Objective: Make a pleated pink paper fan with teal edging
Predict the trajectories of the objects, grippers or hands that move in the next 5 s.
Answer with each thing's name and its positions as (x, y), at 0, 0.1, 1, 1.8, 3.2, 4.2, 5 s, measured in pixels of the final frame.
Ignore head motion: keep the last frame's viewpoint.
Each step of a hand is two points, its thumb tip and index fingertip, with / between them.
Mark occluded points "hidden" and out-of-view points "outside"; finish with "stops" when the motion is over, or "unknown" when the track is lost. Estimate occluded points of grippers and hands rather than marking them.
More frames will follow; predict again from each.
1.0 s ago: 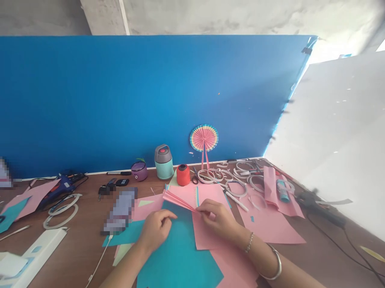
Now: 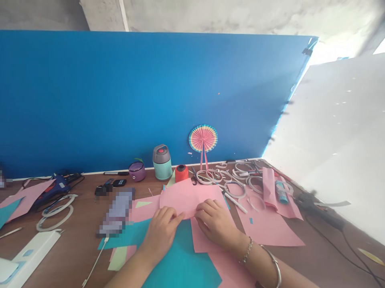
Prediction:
pink pleated paper with teal edging: (180, 199) (179, 204) (181, 207) (181, 207) (181, 205) (179, 203) (177, 208)
left hand: (174, 220)/(186, 216) (176, 222)/(186, 220) (168, 220)/(170, 226) (164, 222)/(167, 225) (156, 217)/(167, 211) (174, 218)/(182, 213) (166, 224)/(171, 230)

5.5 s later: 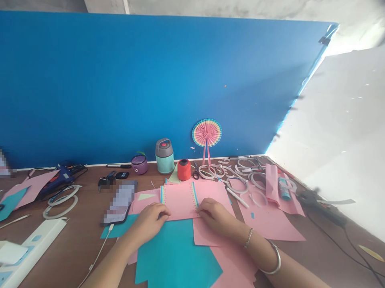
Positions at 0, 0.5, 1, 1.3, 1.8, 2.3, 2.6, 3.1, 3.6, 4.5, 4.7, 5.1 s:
pink pleated paper with teal edging: (180, 201) (180, 201) (180, 200) (180, 200) (180, 199) (180, 199) (182, 194) (178, 187) (182, 199) stops
left hand: (167, 214)/(171, 219) (165, 212)/(167, 216) (164, 212)/(166, 216) (163, 212)/(165, 215) (162, 214)/(181, 214) (153, 216)/(169, 220) (155, 202)/(164, 200) (171, 202)/(174, 207) (178, 213)/(186, 210) (171, 213)/(173, 216) (170, 210)/(172, 214) (167, 211)/(170, 213)
right hand: (204, 211)/(198, 217) (203, 209)/(201, 215) (203, 209)/(200, 212) (203, 209)/(199, 212) (200, 211)/(191, 211) (202, 213)/(197, 218) (202, 209)/(193, 212) (196, 222)/(186, 217) (201, 210)/(196, 214) (208, 211)/(202, 214) (208, 210)/(202, 211) (208, 210)/(202, 210)

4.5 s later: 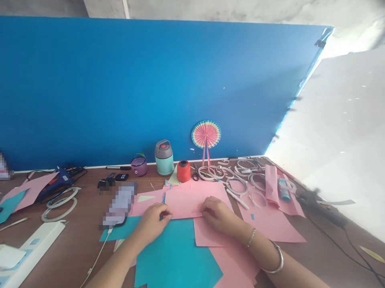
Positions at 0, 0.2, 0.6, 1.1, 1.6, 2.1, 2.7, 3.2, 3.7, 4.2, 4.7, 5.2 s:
pink pleated paper with teal edging: (184, 202) (184, 202) (184, 201) (184, 201) (184, 202) (184, 197) (181, 189) (186, 204) (184, 202) stops
left hand: (170, 215)/(172, 218) (170, 212)/(172, 216) (167, 213)/(170, 215) (167, 214)/(178, 210) (163, 216)/(178, 220) (162, 208)/(172, 203) (173, 206)/(177, 210) (178, 214)/(188, 210) (171, 217)/(176, 220) (171, 213)/(175, 217) (169, 212)/(172, 213) (167, 212)/(173, 211)
right hand: (208, 212)/(202, 215) (208, 211)/(202, 213) (208, 211)/(202, 212) (205, 211)/(196, 211) (209, 215)/(200, 220) (206, 211)/(199, 213) (198, 226)/(189, 218) (199, 210)/(197, 216) (203, 213)/(197, 217) (205, 210)/(202, 215) (205, 208)/(202, 211) (205, 208)/(202, 210)

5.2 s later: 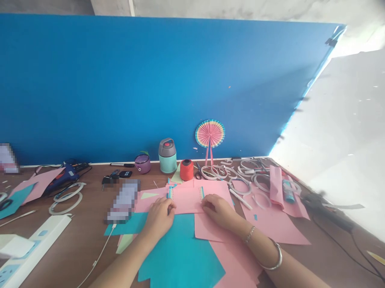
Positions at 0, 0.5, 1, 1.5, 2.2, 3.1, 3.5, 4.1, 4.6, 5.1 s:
pink pleated paper with teal edging: (186, 200) (187, 200) (187, 195) (180, 193) (187, 204) stops
left hand: (170, 209)/(176, 209) (172, 211)/(188, 213) (163, 204)/(173, 200) (178, 203)/(176, 217) (182, 212)/(187, 211) (180, 215)/(181, 220) (176, 212)/(179, 214) (172, 210)/(176, 211) (171, 211)/(177, 211) (174, 213)/(189, 214)
right hand: (207, 207)/(204, 208) (204, 211)/(193, 213) (205, 206)/(197, 207) (199, 219)/(187, 216) (205, 214)/(199, 215) (206, 214)/(201, 217) (208, 208)/(202, 211) (209, 207)/(204, 210) (208, 206)/(203, 208) (203, 213)/(192, 214)

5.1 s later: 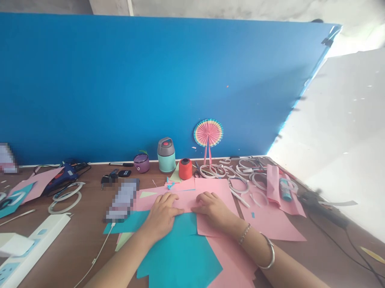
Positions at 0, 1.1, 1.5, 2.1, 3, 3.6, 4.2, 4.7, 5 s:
pink pleated paper with teal edging: (185, 201) (186, 202) (186, 202) (186, 201) (187, 195) (181, 193) (186, 201) stops
left hand: (172, 212)/(187, 212) (165, 211)/(180, 212) (168, 209)/(180, 211) (168, 210)/(179, 212) (174, 214)/(179, 217) (182, 205)/(181, 216) (177, 207)/(189, 201) (175, 208)/(181, 211) (175, 209)/(179, 212)
right hand: (201, 211)/(190, 212) (208, 206)/(195, 209) (208, 206)/(197, 210) (208, 206)/(199, 205) (205, 195)/(208, 202) (197, 211)/(199, 215) (201, 208)/(195, 206) (204, 212)/(199, 207) (206, 209)/(203, 213)

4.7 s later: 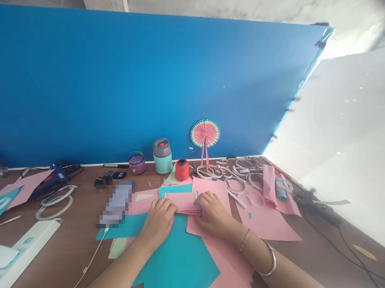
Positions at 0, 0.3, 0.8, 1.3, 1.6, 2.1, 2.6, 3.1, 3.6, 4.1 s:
pink pleated paper with teal edging: (182, 202) (183, 203) (182, 204) (181, 202) (181, 203) (182, 202) (182, 202) (182, 199) (175, 196) (178, 200)
left hand: (171, 211)/(177, 213) (171, 212)/(175, 215) (169, 211)/(172, 216) (167, 207)/(169, 211) (167, 208)/(168, 211) (166, 209)/(169, 211) (166, 212)/(184, 211) (156, 207)/(170, 203) (178, 206)/(177, 214) (172, 207)/(179, 199)
right hand: (201, 214)/(196, 209) (203, 211)/(200, 215) (201, 207)/(198, 213) (201, 203)/(200, 209) (201, 203)/(201, 208) (201, 204)/(201, 207) (198, 210)/(186, 211) (202, 207)/(193, 210) (195, 214)/(185, 213) (196, 217)/(186, 208)

